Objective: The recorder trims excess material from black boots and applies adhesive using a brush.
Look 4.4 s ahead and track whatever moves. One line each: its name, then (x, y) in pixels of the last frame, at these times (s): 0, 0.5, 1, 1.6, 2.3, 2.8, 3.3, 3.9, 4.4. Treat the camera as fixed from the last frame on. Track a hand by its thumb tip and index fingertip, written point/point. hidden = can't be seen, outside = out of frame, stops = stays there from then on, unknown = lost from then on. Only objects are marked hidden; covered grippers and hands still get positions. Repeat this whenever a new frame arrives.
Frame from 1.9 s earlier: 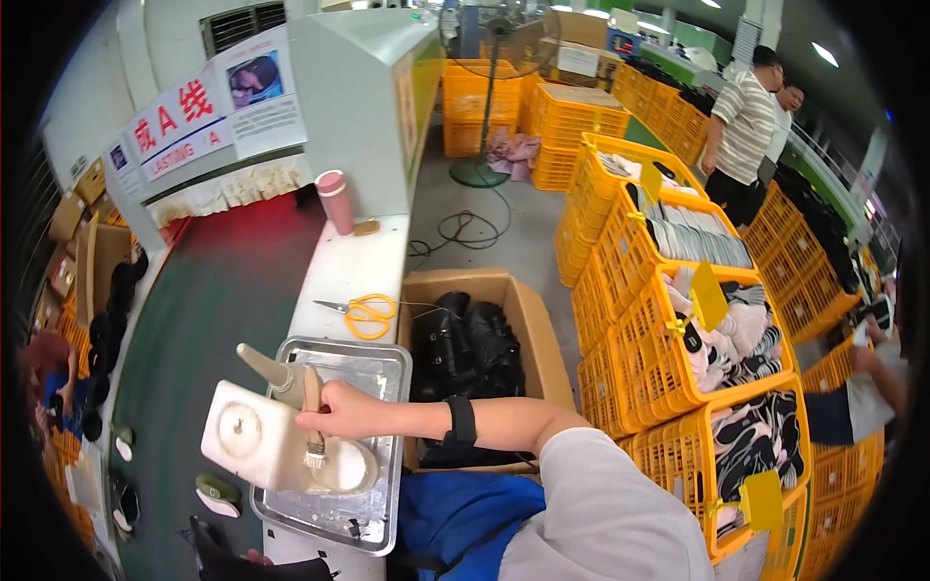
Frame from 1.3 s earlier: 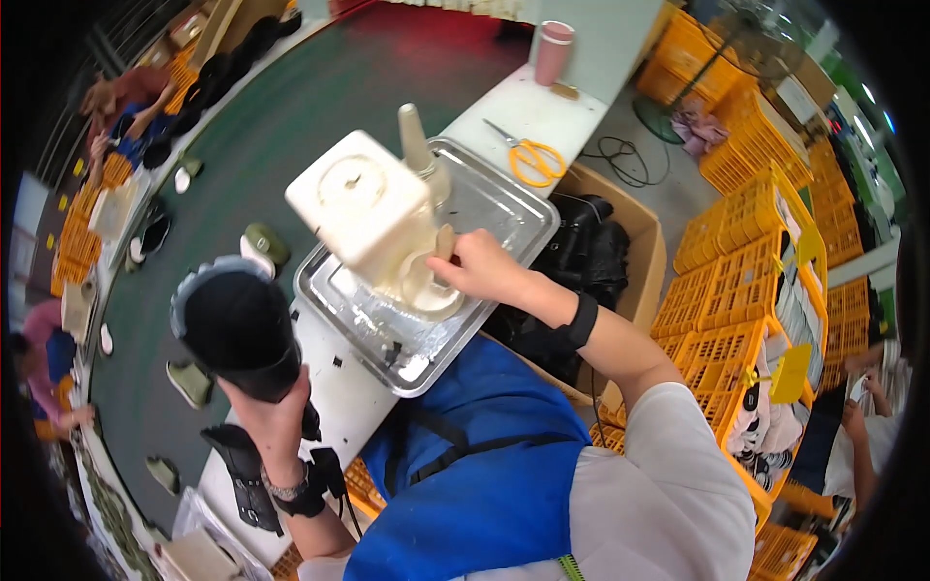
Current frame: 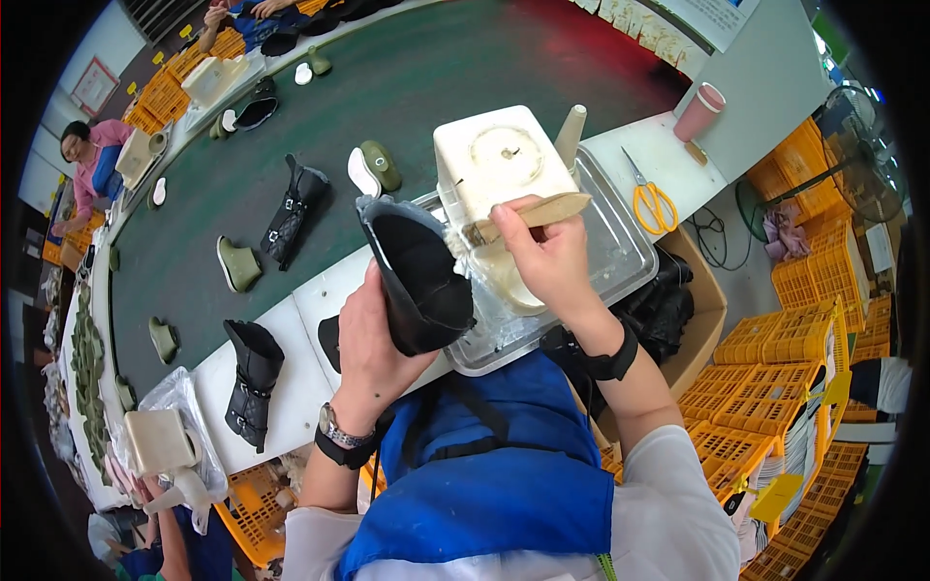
wooden glue brush: (523, 216) (495, 261) (489, 260) (497, 267) (482, 211) (458, 282) (489, 265) (511, 266) (578, 259)
black buckled boot upper: (411, 288) (389, 274) (374, 274) (372, 273) (397, 373) (411, 379) (411, 381) (406, 373) (169, 248)
left hand: (436, 331)/(376, 258) (403, 317)/(362, 256) (374, 304)/(354, 263) (383, 307)/(352, 262) (314, 360)/(391, 320) (329, 357)/(402, 343) (344, 372)/(409, 342) (340, 397)/(399, 330) (189, 269)/(147, 221)
right hand: (497, 215)/(493, 219) (470, 264)/(475, 263) (464, 259)/(465, 262) (470, 265)/(470, 264) (459, 221)/(443, 221) (439, 309)/(434, 301) (469, 284)/(472, 286) (490, 279)/(488, 278) (580, 247)/(570, 252)

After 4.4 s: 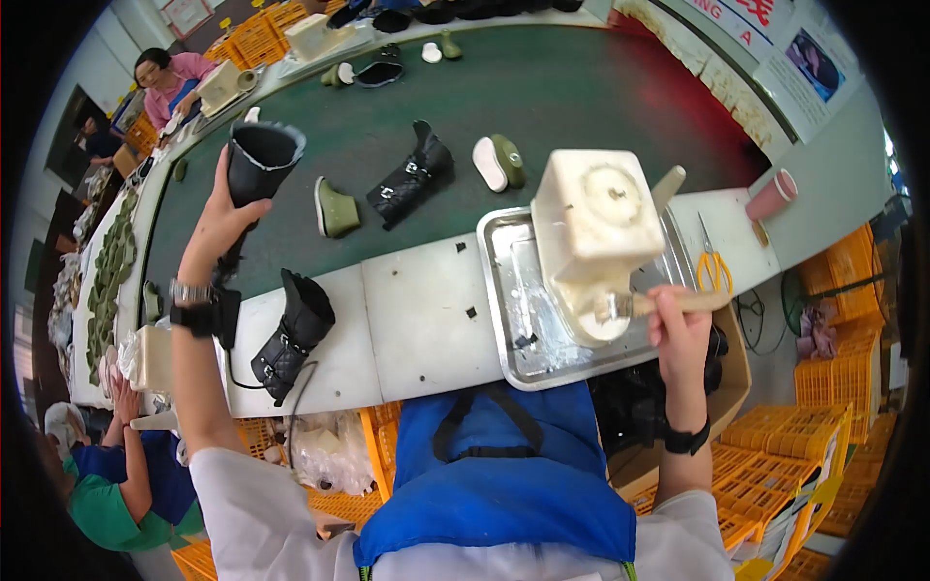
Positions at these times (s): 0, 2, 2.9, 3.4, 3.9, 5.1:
wooden glue brush: (657, 304) (665, 275) (619, 305) (686, 278) (649, 315) (605, 270)
black buckled boot upper: (254, 177) (291, 221) stops
black buckled boot upper: (294, 336) (336, 280) (460, 342) (517, 364) (507, 369) (490, 292)
left hand: (267, 206)/(234, 144) (365, 326)/(334, 255) (423, 381)/(469, 339) (480, 392)/(532, 372) (461, 408)/(521, 376) (481, 338)/(472, 256)
right hand: (662, 294)/(651, 296) (653, 263)/(644, 253) (607, 315)/(617, 329) (681, 268)/(670, 274) (614, 319)/(615, 317) (582, 265)/(578, 269)

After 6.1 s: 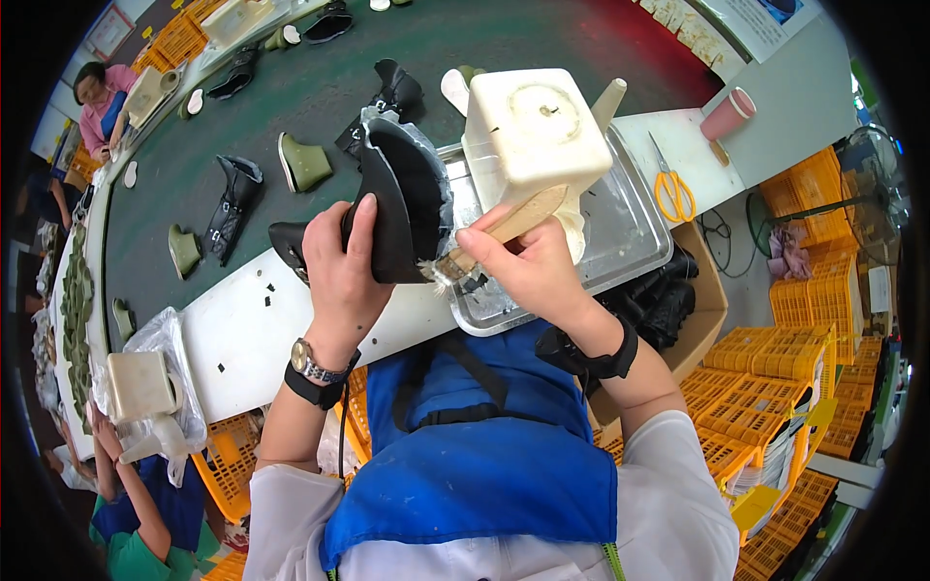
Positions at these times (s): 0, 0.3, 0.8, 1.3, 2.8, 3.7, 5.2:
wooden glue brush: (497, 234) (515, 231) (584, 154) (452, 235) (585, 223) (567, 219) (567, 219)
black buckled boot upper: (385, 211) (386, 217) (356, 253) (409, 355) (307, 272) (148, 233) (173, 257)
left hand: (386, 252)/(363, 193) (397, 264)/(367, 196) (348, 301)/(365, 228) (318, 344)/(426, 335) (304, 354)/(304, 268) (167, 238)/(132, 243) (506, 389)/(508, 354)
right hand: (464, 235)/(466, 245) (479, 231)/(481, 235) (574, 138)/(555, 144) (418, 257)/(406, 249) (567, 226)/(568, 224) (687, 296)/(688, 301) (397, 331)/(396, 324)

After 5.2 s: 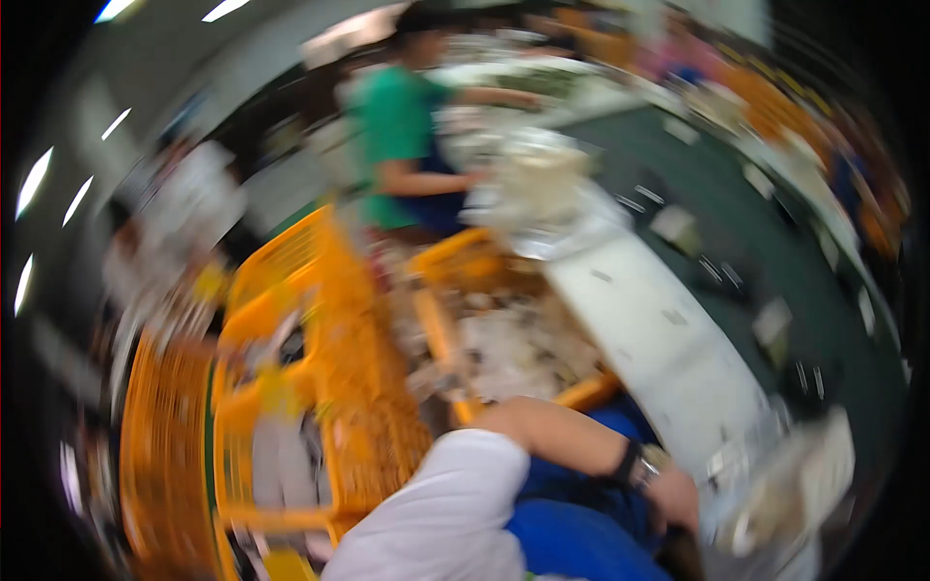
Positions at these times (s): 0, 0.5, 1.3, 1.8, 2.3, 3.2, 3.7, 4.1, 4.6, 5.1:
black buckled boot upper: hidden hidden outside outside outside (695, 572) outside stops
left hand: (653, 533)/(679, 525) (616, 523)/(639, 546) (616, 557)/(634, 574) (616, 558)/(634, 573) outside (663, 550)/(699, 542) (661, 558)/(692, 563) (661, 554)/(692, 560) (660, 553)/(692, 556) (658, 555)/(689, 563)
right hand: (623, 430)/(626, 428) (585, 580)/outside outside outside outside unknown

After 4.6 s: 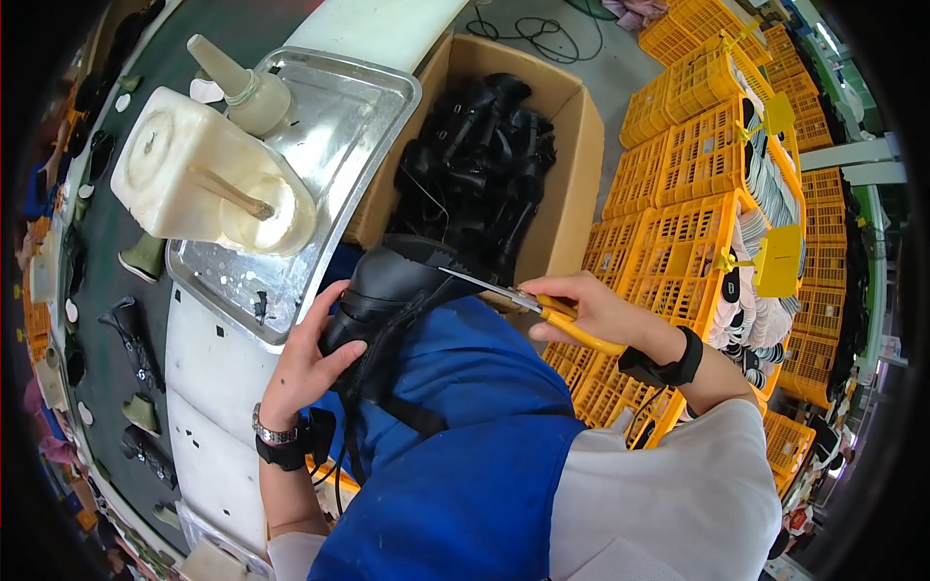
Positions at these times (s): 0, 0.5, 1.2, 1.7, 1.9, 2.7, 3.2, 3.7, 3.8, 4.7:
yellow-handled scissors: (542, 308) (547, 301) (561, 239) (570, 143) (519, 87) (387, 28) (395, 25) stops
black buckled boot upper: (389, 308) (396, 305) (405, 305) (302, 338) (163, 443) (198, 452) (205, 459) stops
black buckled boot upper: hidden hidden hidden hidden hidden hidden (532, 161) (529, 150) (524, 166) (468, 219)
left hand: (364, 348)/(348, 282) (370, 348)/(357, 282) (377, 344)/(365, 279) (278, 410)/(229, 347) (184, 478)/(150, 473) (235, 470)/(201, 455) (309, 379)/(301, 350) (360, 341)/(359, 309) (386, 323)/(389, 282) (446, 295)/(409, 215)
right hand: (529, 341)/(518, 295) (533, 333)/(515, 288) (548, 261)/(543, 237) (561, 172)/(556, 143) (525, 104)/(523, 78) (433, 27)/(431, 11) (526, 196)/(545, 173) (564, 154)/(558, 136) (558, 176)/(547, 159) (492, 259)/(486, 267)

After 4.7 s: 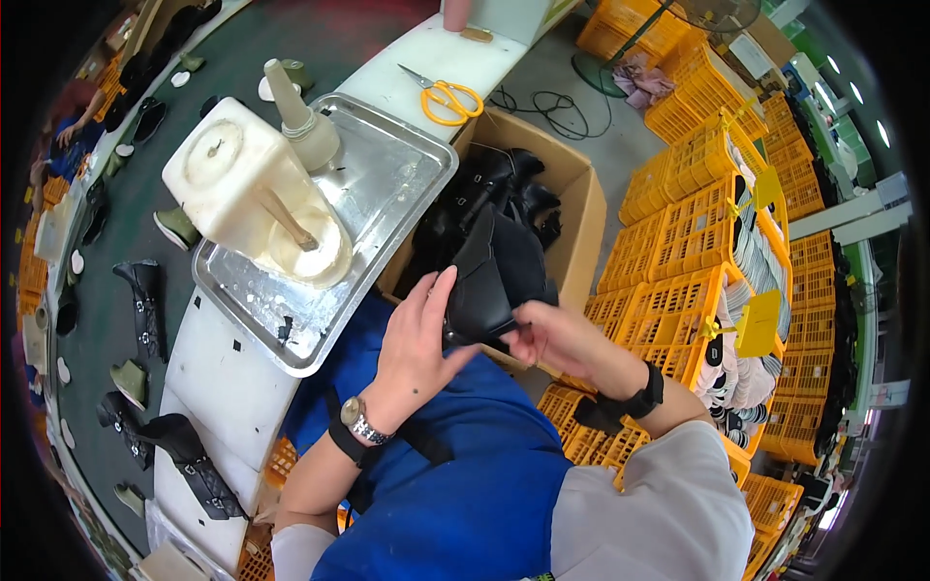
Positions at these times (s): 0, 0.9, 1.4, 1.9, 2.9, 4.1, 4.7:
yellow-handled scissors: (439, 94) (495, 132) (566, 337) (545, 340) (542, 345) (545, 353) (559, 331)
black buckled boot upper: (494, 279) (408, 352) (416, 345) (413, 365) (422, 371) (422, 366) (426, 364)
left hand: (466, 343)/(448, 269) (415, 367)/(393, 332) (405, 360)/(396, 323) (414, 378)/(407, 347) (420, 381)/(413, 351) (418, 378)/(410, 340) (420, 374)/(411, 339)
right hand: (510, 314)/(504, 321) (496, 140)/(502, 114) (553, 364)/(546, 320) (545, 359)/(526, 330) (541, 362)/(524, 332) (540, 365)/(523, 338) (551, 348)/(546, 321)

